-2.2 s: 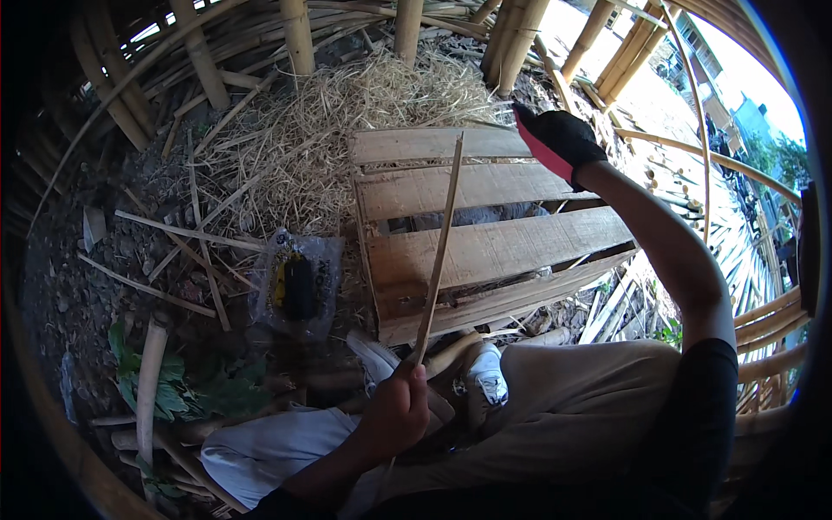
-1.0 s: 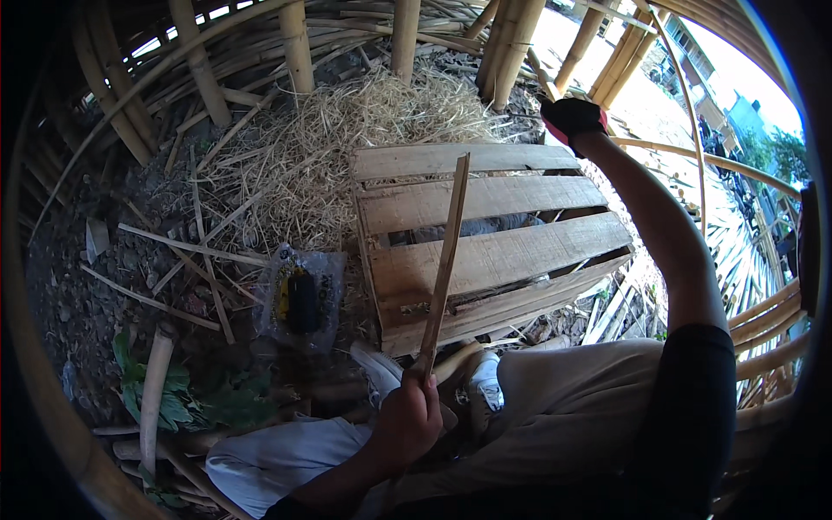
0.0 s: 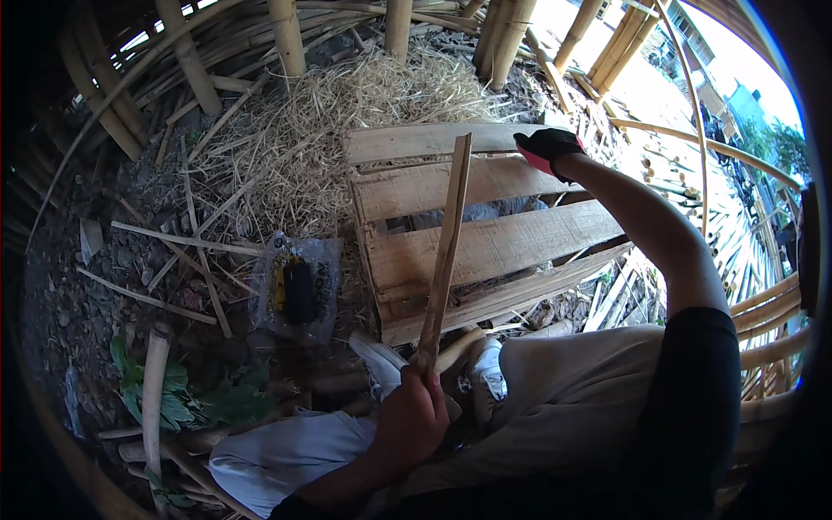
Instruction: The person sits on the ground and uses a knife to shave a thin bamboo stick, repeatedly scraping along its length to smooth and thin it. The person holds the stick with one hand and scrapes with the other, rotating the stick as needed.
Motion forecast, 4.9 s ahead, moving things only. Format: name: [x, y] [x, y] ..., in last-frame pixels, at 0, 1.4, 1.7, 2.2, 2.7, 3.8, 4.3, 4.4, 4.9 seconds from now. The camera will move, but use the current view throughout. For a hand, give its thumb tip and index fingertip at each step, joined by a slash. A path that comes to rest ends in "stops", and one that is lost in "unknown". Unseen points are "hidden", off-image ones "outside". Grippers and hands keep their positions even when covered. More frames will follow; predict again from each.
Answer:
thin flat bamboo stick: [435, 305] [436, 305] [436, 305] [436, 307] [433, 306] [432, 306] [384, 283] stops
small knife with pink handle: hidden [486, 91] [485, 83] [458, 100] [489, 94] [466, 77] [471, 126] [472, 149] [487, 177]
left hand: [438, 377]/[426, 379] [435, 377]/[425, 380] [436, 377]/[425, 377] [437, 376]/[425, 377] [435, 377]/[425, 378] [433, 375]/[425, 376] [380, 352]/[387, 365] stops
right hand: [517, 139]/[543, 156] [459, 122]/[459, 126] [456, 106]/[450, 108] [445, 129]/[445, 127] [502, 124]/[512, 124] [459, 94]/[458, 112] [470, 125]/[474, 138] [478, 144]/[483, 158] [494, 182]/[509, 193]

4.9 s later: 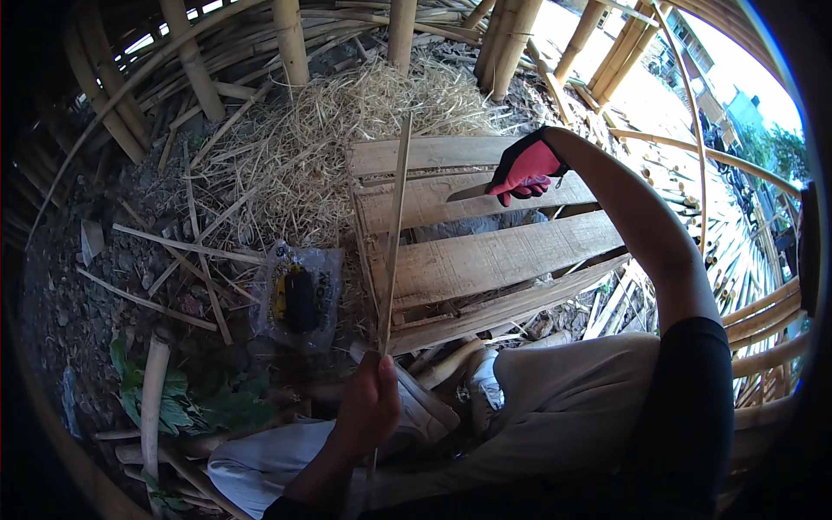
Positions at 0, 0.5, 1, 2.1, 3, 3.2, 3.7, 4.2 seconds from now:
small knife with pink handle: [487, 190] [466, 145] [463, 150] [489, 147] [475, 130] [474, 152] [508, 162] [473, 190]
right hand: [494, 194]/[509, 205] [473, 150]/[477, 157] [469, 158]/[479, 166] [489, 143]/[506, 143] [474, 125]/[478, 138] [466, 136]/[475, 176] [491, 147]/[529, 153] [474, 200]/[501, 189]

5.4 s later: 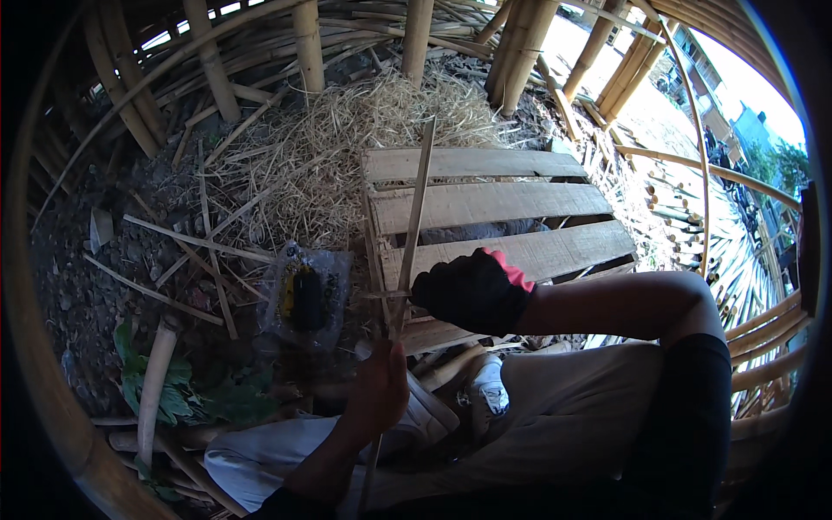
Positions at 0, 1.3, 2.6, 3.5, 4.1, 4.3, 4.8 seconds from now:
small knife with pink handle: [407, 294] [426, 261] [491, 160] [419, 271] [440, 219] [433, 175] [427, 180]
left hand: [400, 349]/[399, 354] [409, 351]/[401, 353] [400, 352]/[407, 371] [402, 352]/[411, 373] [401, 347]/[417, 358] [403, 353]/[417, 362] [414, 365]/[416, 367]
right hand: [433, 299]/[427, 287] [449, 260]/[443, 256] [495, 169]/[506, 171] [426, 245]/[455, 255] [441, 228]/[451, 236] [440, 188]/[441, 217] [415, 195]/[423, 224]

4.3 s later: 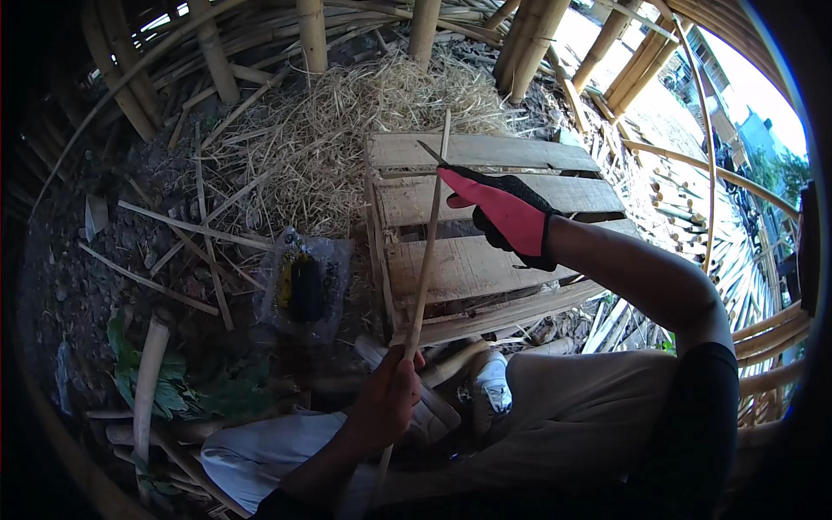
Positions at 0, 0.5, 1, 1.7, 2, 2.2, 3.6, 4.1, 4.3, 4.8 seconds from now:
thin flat bamboo stick: [421, 294] [424, 299] [422, 298] [438, 306] [435, 312] [427, 322] [423, 344] [425, 344] stops
small knife with pink handle: [445, 164] [438, 170] [441, 166] [464, 167] hidden hidden [438, 325] [443, 306] [462, 232] [465, 208]
left hand: [409, 357]/[422, 365] [419, 369]/[421, 369] [418, 363]/[418, 347] [419, 360]/[439, 339] [418, 373]/[441, 362] [401, 359]/[435, 376] [410, 337]/[430, 371] [413, 340]/[430, 374] stops
right hand: [452, 180]/[451, 209] [426, 187]/[432, 217] [426, 187]/[434, 215] [452, 179]/[457, 203] [447, 199]/[452, 222] [435, 221]/[438, 244] [442, 305]/[465, 311] [445, 276]/[480, 293] [464, 218]/[489, 237] [465, 190]/[489, 213]

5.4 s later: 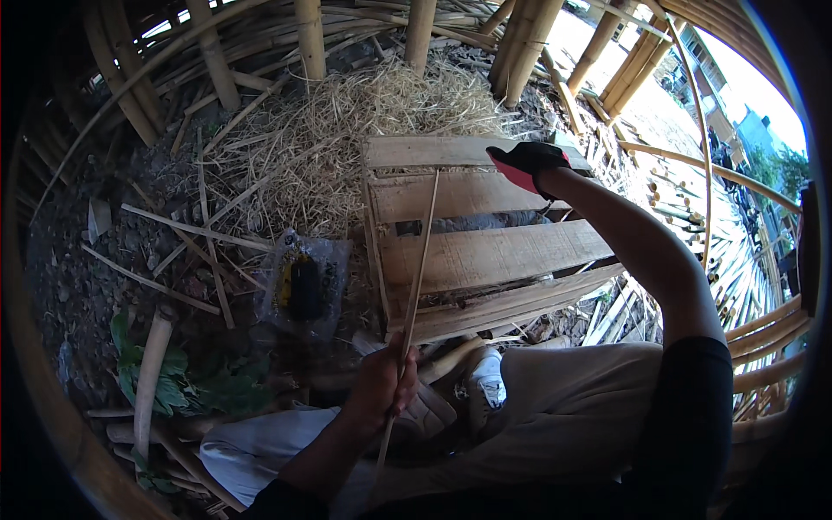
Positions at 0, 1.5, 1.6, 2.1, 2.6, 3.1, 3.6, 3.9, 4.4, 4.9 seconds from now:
small knife with pink handle: [497, 157] [434, 243] [427, 291] [429, 248] [422, 272] [414, 298] [418, 308] [414, 308] [437, 221] [422, 214]
right hand: [489, 155]/[515, 176] [439, 241]/[459, 249] [437, 261]/[456, 268] [435, 234]/[461, 241] [480, 182]/[504, 204] [440, 313]/[431, 295] [436, 307]/[445, 296] [424, 308]/[452, 293] [440, 229]/[465, 218] [431, 234]/[459, 224]

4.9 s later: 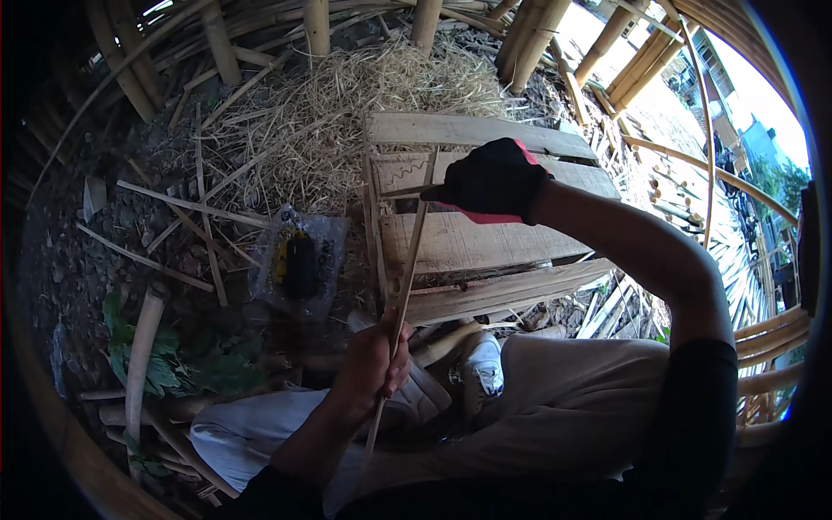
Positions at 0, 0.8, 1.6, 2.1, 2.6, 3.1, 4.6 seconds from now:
thin flat bamboo stick: [402, 304] [399, 294] [404, 302] [409, 305] [410, 311] [409, 312] [419, 319]
small knife with pink handle: [430, 190] [537, 98] [412, 271] [419, 280] [435, 244] [431, 233] [449, 199]
left hand: [389, 310]/[406, 341] [385, 306]/[403, 337] [391, 305]/[408, 338] [398, 313]/[412, 343] [398, 314]/[416, 345] [395, 316]/[413, 349] [403, 323]/[420, 355]
right hand: [438, 210]/[468, 203] [531, 99]/[555, 121] [430, 296]/[455, 278] [430, 293]/[456, 284] [439, 259]/[475, 249] [443, 246]/[477, 238] [467, 189]/[507, 184]

